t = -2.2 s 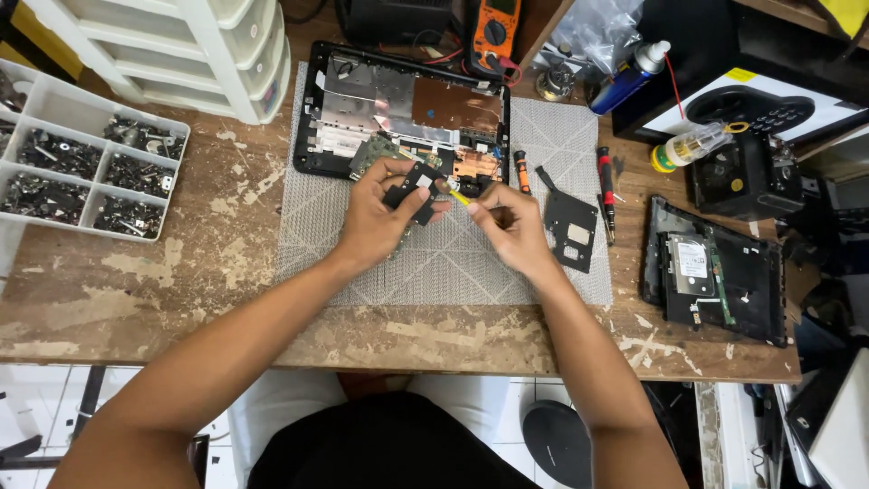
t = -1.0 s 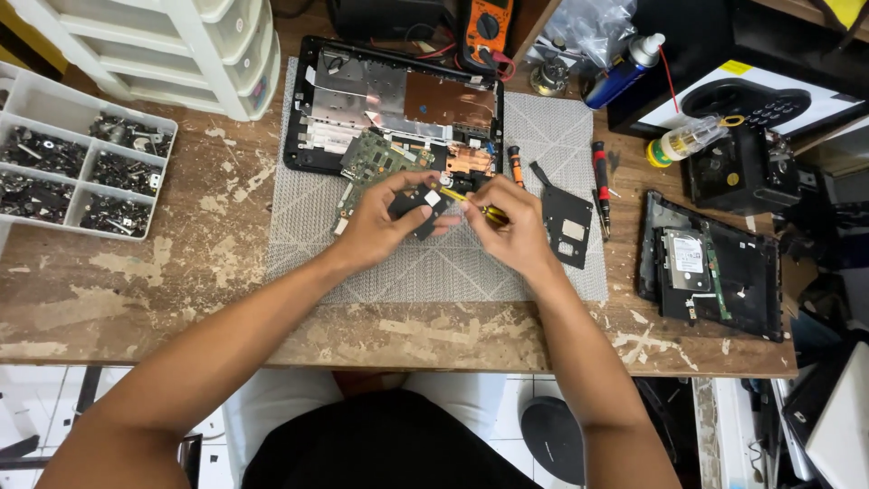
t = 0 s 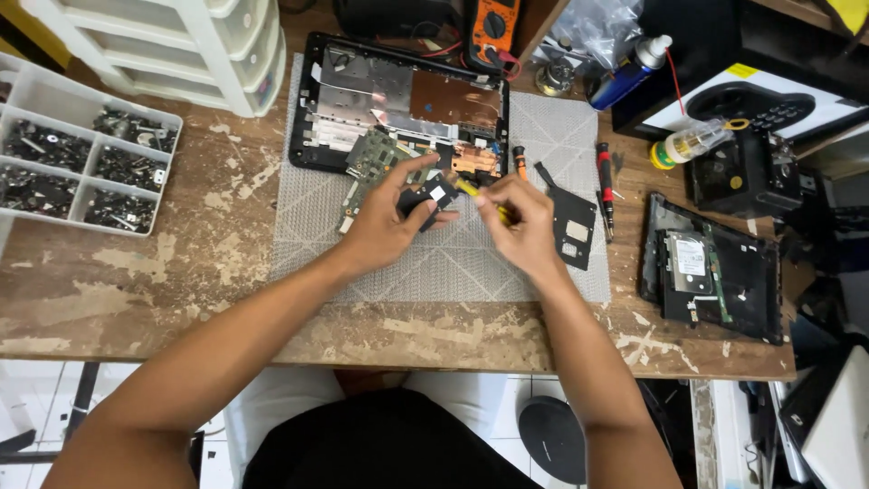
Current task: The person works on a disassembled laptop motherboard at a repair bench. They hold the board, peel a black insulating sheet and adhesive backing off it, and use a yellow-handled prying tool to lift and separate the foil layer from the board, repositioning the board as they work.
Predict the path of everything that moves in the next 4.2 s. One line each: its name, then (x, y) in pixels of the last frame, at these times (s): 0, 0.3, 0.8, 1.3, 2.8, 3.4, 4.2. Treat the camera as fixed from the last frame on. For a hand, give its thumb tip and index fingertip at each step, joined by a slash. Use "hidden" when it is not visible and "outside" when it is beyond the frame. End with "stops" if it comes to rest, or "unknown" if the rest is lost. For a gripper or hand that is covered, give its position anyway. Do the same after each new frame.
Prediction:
small black plate with white pad: (429, 198) (427, 198) (430, 199) (427, 188) (412, 194) (425, 211) (434, 225)
yellow-handled brush tool: (486, 200) (480, 202) (476, 201) (499, 187) (482, 203) (483, 215) (485, 220)
left hand: (428, 205)/(434, 157) (429, 204)/(435, 155) (433, 207)/(440, 149) (429, 197)/(442, 172) (437, 200)/(434, 195) (438, 227)/(440, 221) (446, 240)/(447, 235)
right hand: (478, 194)/(482, 202) (470, 198)/(472, 205) (468, 198)/(472, 203) (500, 183)/(496, 188) (473, 201)/(476, 209) (472, 212)/(477, 222) (471, 218)/(476, 225)

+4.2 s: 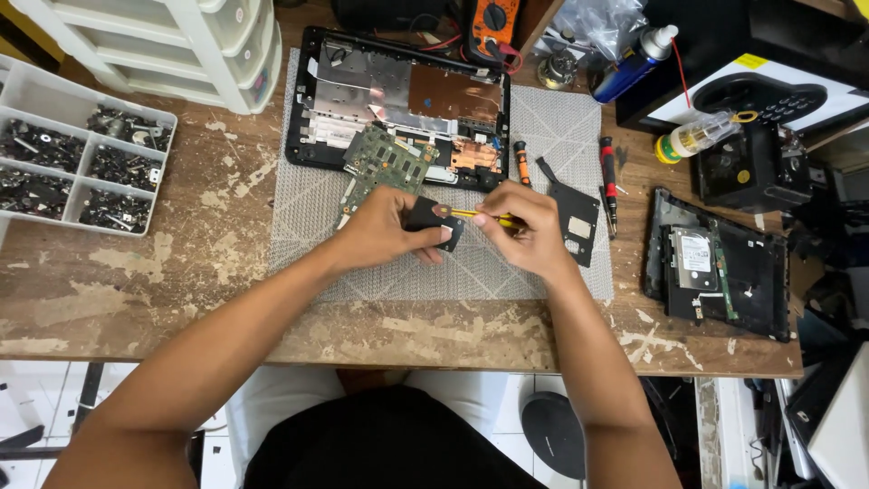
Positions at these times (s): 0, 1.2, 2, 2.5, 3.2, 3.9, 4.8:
small black plate with white pad: (433, 223) (430, 210) (428, 206) (426, 197) (424, 190) (420, 188) (425, 196)
yellow-handled brush tool: (485, 217) (492, 201) (477, 206) (488, 200) (499, 192) (487, 196) (486, 200)
left hand: (445, 238)/(446, 233) (441, 222)/(440, 218) (438, 218)/(442, 211) (437, 204)/(441, 195) (435, 202)/(442, 185) (432, 198)/(438, 182) (436, 205)/(440, 201)
right hand: (470, 216)/(476, 223) (482, 198)/(489, 208) (468, 203)/(473, 210) (480, 195)/(485, 204) (492, 187)/(494, 196) (480, 192)/(487, 206) (477, 194)/(483, 205)

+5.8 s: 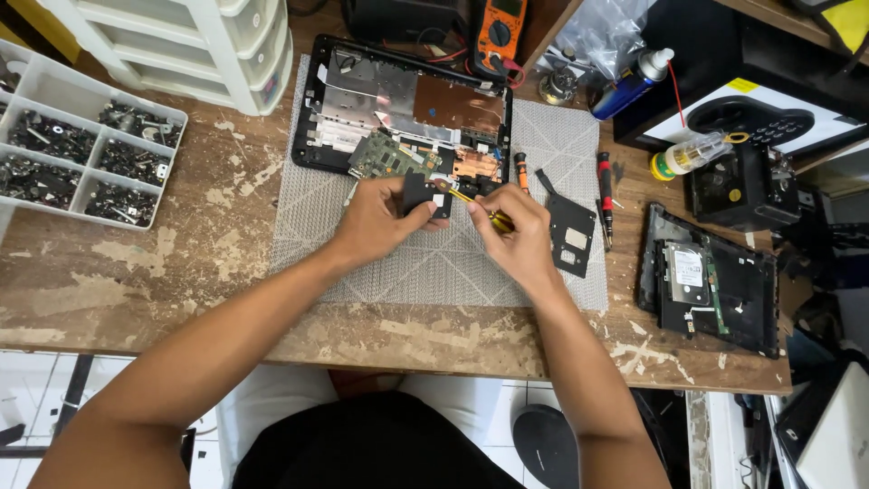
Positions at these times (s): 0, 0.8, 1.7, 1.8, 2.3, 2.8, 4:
small black plate with white pad: (426, 197) (441, 212) (440, 215) (441, 216) (442, 206) (430, 185) (440, 199)
left hand: (433, 207)/(438, 200) (440, 225)/(445, 190) (440, 225)/(446, 201) (439, 224)/(443, 205) (436, 200)/(451, 201) (417, 172)/(446, 187) (425, 186)/(455, 201)
right hand: (469, 202)/(477, 213) (471, 208)/(478, 227) (470, 208)/(477, 220) (469, 210)/(475, 220) (471, 206)/(480, 216) (479, 201)/(486, 204) (490, 200)/(493, 209)

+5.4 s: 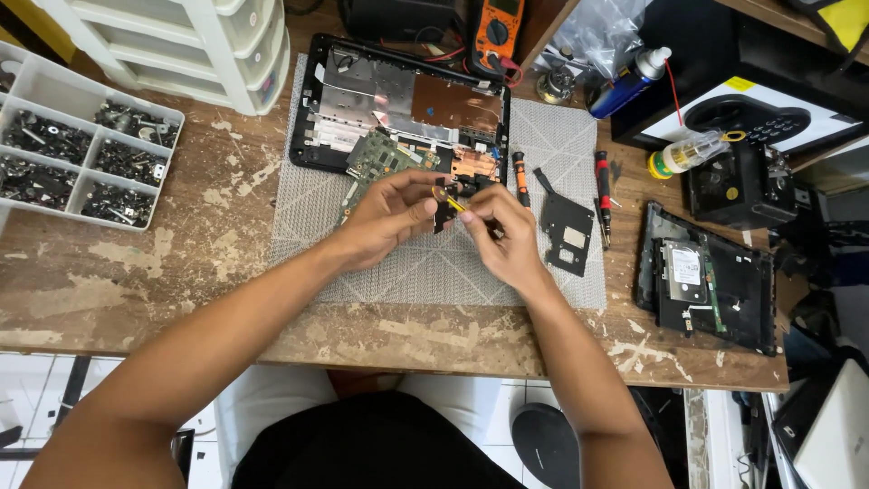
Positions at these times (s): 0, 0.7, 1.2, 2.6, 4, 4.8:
small black plate with white pad: (443, 209) (441, 194) (439, 193) (430, 184) (431, 181) (427, 175)
left hand: (436, 204)/(447, 178) (434, 195)/(438, 169) (430, 190)/(435, 168) (416, 178)/(425, 157) (412, 176)/(422, 157) (401, 166)/(417, 155)

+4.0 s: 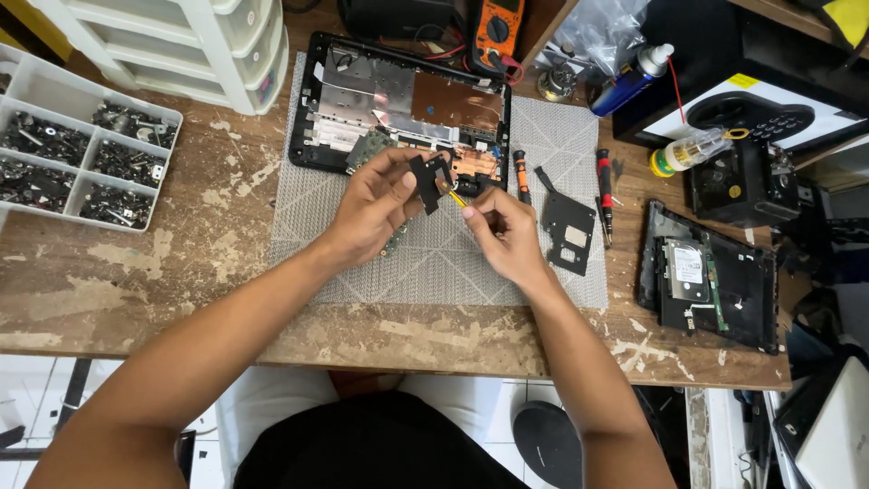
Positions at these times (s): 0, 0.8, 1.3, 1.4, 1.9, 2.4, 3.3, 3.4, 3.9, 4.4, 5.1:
yellow-handled brush tool: (467, 211) (468, 215) (469, 213) (469, 213) (470, 208) (468, 207) (462, 211) (463, 210) (483, 192) (467, 208) (470, 201)
left hand: (411, 175)/(421, 156) (400, 165)/(416, 154) stops
right hand: (466, 208)/(472, 223) (461, 213)/(471, 224) (461, 210)/(470, 217) (462, 208)/(470, 214) (464, 207)/(470, 216) (476, 203)/(473, 220) (459, 208)/(465, 221) (457, 207)/(465, 220) (479, 193)/(486, 205) (461, 205)/(471, 219) (466, 201)/(474, 213)

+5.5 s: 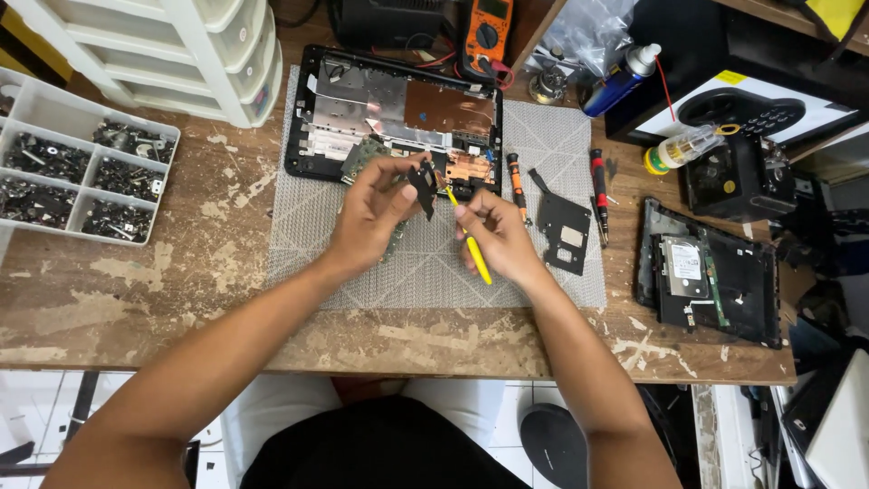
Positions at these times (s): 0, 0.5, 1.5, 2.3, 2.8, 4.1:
small black plate with white pad: (424, 185) (437, 194) (407, 191) (414, 210) (406, 196) (405, 199)
left hand: (413, 189)/(417, 169) (435, 217)/(438, 191) (379, 169)/(405, 169) (403, 179)/(433, 198) (390, 164)/(430, 184) (393, 166)/(431, 183)
right hand: (458, 210)/(460, 225) (456, 210)/(454, 229) (460, 218)/(467, 225) (450, 218)/(455, 221) (456, 223)/(459, 228) (447, 229)/(449, 233)

